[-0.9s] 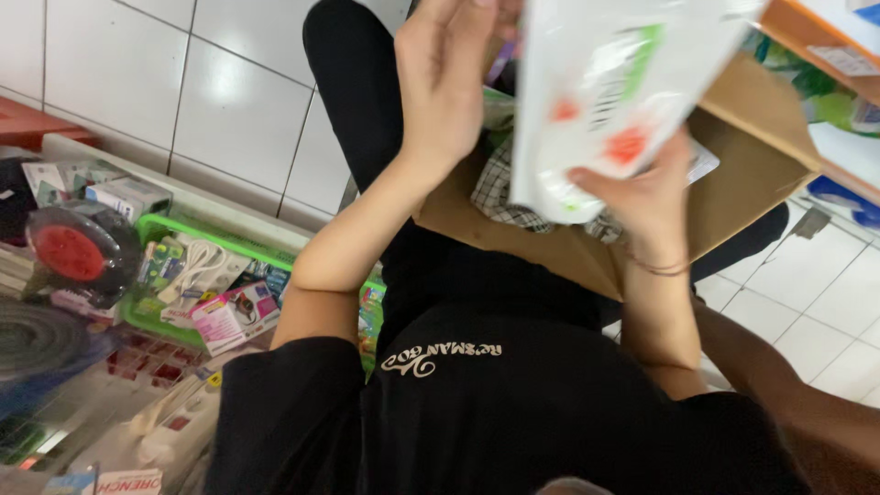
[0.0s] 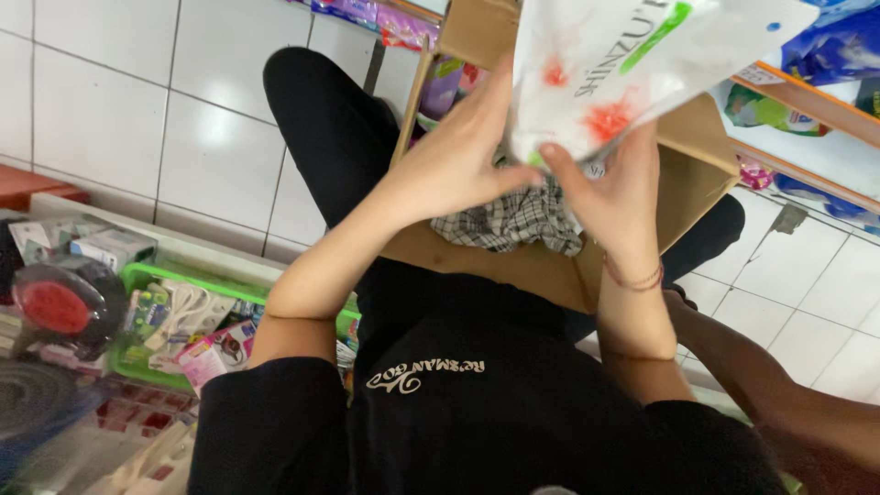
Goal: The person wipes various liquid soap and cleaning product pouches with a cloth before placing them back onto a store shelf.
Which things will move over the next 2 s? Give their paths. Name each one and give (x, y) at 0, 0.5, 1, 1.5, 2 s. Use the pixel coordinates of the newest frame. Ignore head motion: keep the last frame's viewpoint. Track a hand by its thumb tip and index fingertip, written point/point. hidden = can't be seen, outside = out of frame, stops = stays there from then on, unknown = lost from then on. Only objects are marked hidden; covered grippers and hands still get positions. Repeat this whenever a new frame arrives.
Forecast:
white Shinzu'i soap refill pouch: (630, 62) outside outside outside hidden
right hand: (545, 146)/(610, 84) outside outside outside (603, 38)/(626, 10)

